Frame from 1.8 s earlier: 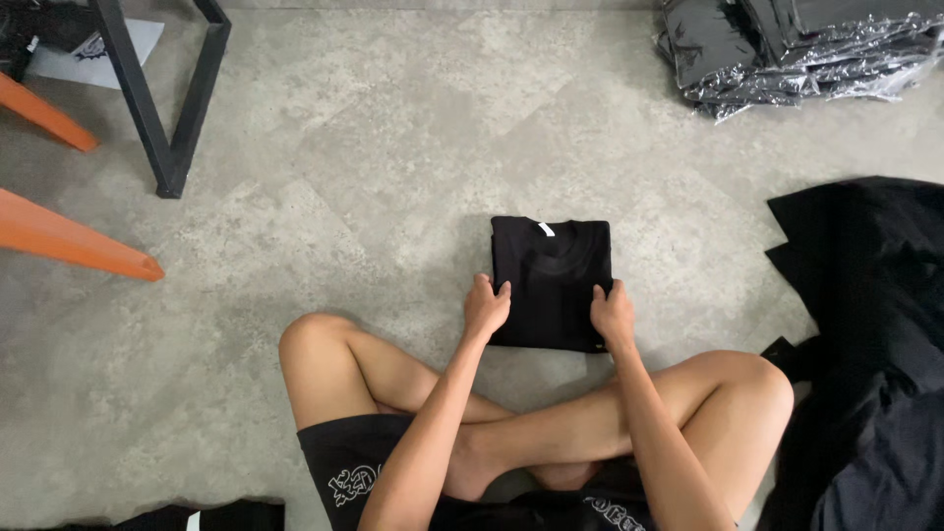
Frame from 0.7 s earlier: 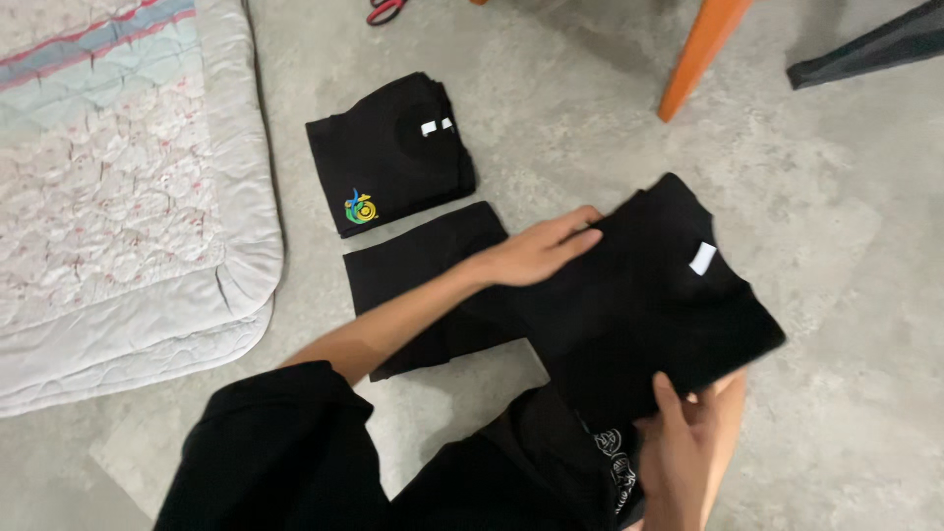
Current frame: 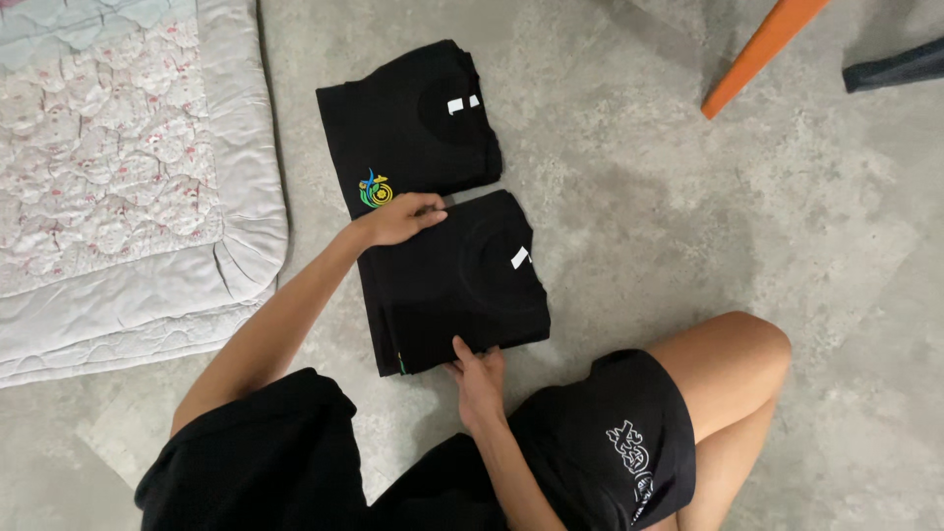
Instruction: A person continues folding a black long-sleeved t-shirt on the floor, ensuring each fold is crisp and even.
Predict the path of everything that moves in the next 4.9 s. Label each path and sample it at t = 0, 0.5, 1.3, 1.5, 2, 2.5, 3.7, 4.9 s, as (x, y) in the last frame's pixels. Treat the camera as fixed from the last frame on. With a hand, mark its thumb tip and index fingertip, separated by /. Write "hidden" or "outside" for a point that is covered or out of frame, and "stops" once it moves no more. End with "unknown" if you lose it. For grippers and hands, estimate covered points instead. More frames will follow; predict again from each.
left hand: (446, 222)/(448, 231) (436, 237)/(439, 241) (434, 231)/(437, 234) (434, 240)/(436, 238) (401, 231)/(410, 221) (451, 324)/(434, 273) outside outside
right hand: (450, 337)/(482, 336) (430, 346)/(450, 350) (461, 348)/(498, 334) (459, 350)/(492, 341) (517, 349)/(557, 343) (454, 311)/(475, 265) outside outside

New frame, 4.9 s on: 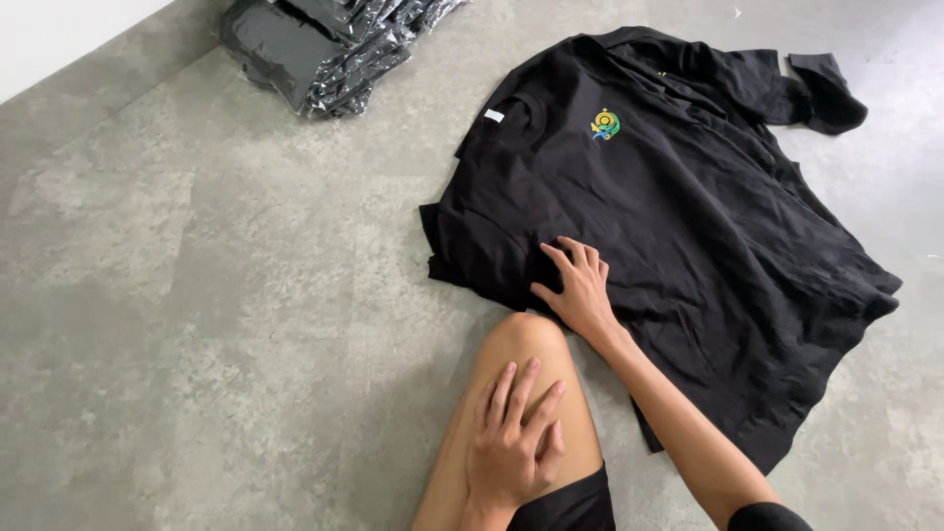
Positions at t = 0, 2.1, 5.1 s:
black long-sleeved t-shirt with yellow print: (671, 236) outside hidden
left hand: (555, 433)/(564, 392) outside unknown
right hand: (533, 293)/(544, 253) outside unknown

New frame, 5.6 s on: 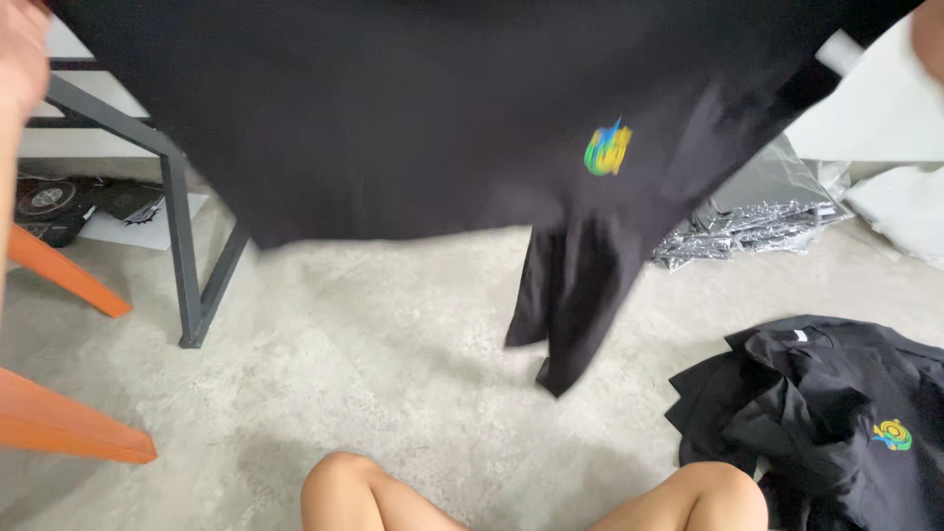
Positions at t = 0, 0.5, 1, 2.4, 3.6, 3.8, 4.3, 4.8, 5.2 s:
black long-sleeved t-shirt with yellow print: hidden (477, 252) (477, 348) (489, 366) (497, 367) (496, 369) (484, 369) stops

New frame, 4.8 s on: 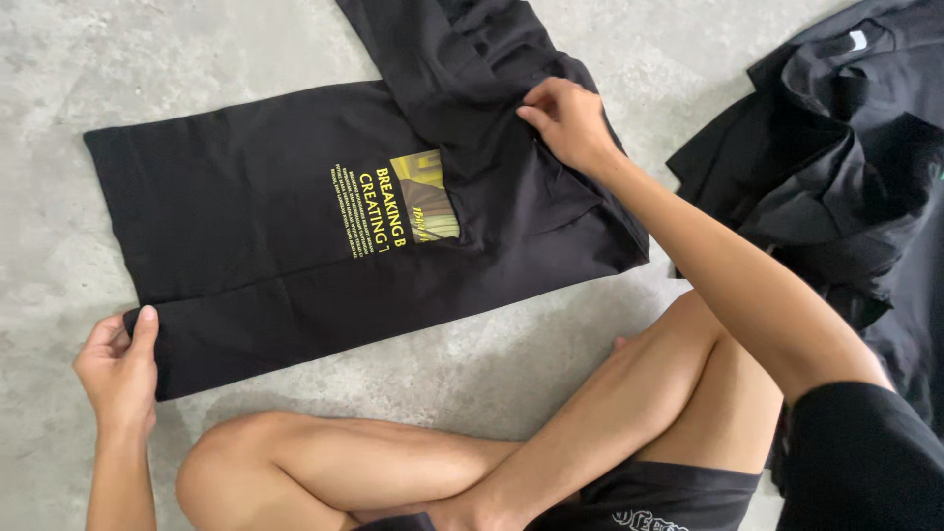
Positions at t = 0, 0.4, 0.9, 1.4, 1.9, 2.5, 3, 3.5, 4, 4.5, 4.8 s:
black long-sleeved t-shirt with yellow print: (391, 229) (393, 221) (402, 243) (414, 252) (446, 229) (426, 244) (411, 235) (396, 236) (412, 229) (422, 227) (416, 233)
left hand: (148, 315)/(145, 315) (171, 361)/(129, 332) (180, 385)/(121, 349) (192, 352)/(111, 322) (527, 214)/(537, 170) (304, 176)/(317, 113) (134, 329)/(136, 315) (123, 384)/(146, 360) (169, 393)/(182, 372) (155, 385)/(165, 351) (191, 352)/(186, 344)
right hand: (525, 116)/(531, 115) (620, 265)/(640, 258) (625, 269)/(636, 267) (615, 288)/(633, 274) (566, 265)/(574, 259) (557, 275)/(561, 271) (563, 275)/(578, 265) (571, 296)/(581, 297) (568, 315)/(560, 314) (585, 280)/(600, 268) (576, 295)/(583, 279)

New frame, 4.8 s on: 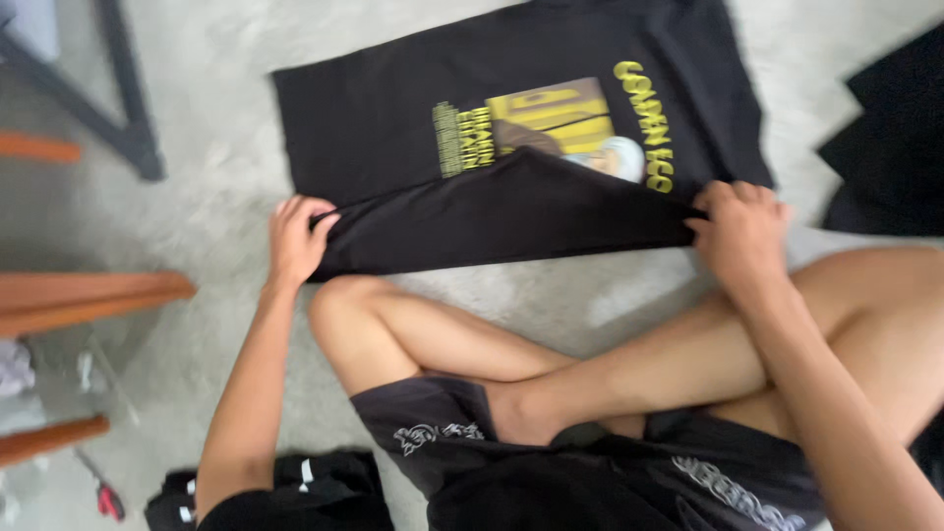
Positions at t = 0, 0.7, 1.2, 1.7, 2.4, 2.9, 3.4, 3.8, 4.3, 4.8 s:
black long-sleeved t-shirt with yellow print: (524, 145) (499, 137) (499, 137) (499, 137) (502, 143) (501, 144) (480, 150) (507, 138) stops
left hand: (335, 223)/(333, 216) (363, 255)/(350, 210) (427, 210)/(432, 169) (572, 233)/(594, 183) (356, 225)/(348, 217) (349, 222)/(347, 219) (345, 237)/(337, 216) (322, 238)/(314, 230) (314, 272)/(301, 257) (316, 273)/(291, 254)
right hand: (691, 238)/(703, 220) (532, 242)/(531, 180) (545, 245)/(564, 186) (605, 253)/(662, 187) (554, 180)/(558, 170) (554, 168)/(556, 136) (599, 197)/(612, 172) (649, 234)/(669, 188) (688, 265)/(695, 213) (686, 274)/(704, 237)

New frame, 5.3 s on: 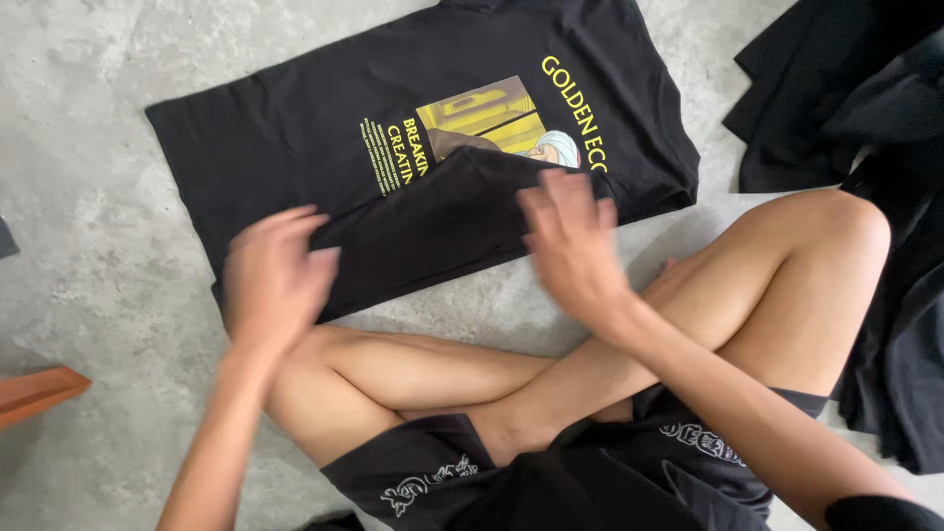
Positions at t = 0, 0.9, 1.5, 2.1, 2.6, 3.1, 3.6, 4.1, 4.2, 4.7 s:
black long-sleeved t-shirt with yellow print: (431, 148) (431, 148) (431, 148) (431, 148) (431, 148) (438, 173) (430, 201) (461, 209) (464, 203) (474, 202)
left hand: (334, 261)/(322, 228) (498, 238)/(507, 179) (461, 268)/(468, 214) (331, 318)/(342, 268) (260, 198)/(261, 174) (211, 147)/(196, 143) (207, 244)/(200, 236) (206, 254)/(189, 237) (216, 264)/(201, 243) (242, 273)/(224, 254)
right hand: (538, 252)/(540, 201) (508, 241)/(537, 171) (485, 258)/(474, 205) (438, 259)/(417, 214) (491, 93)/(475, 60) unknown

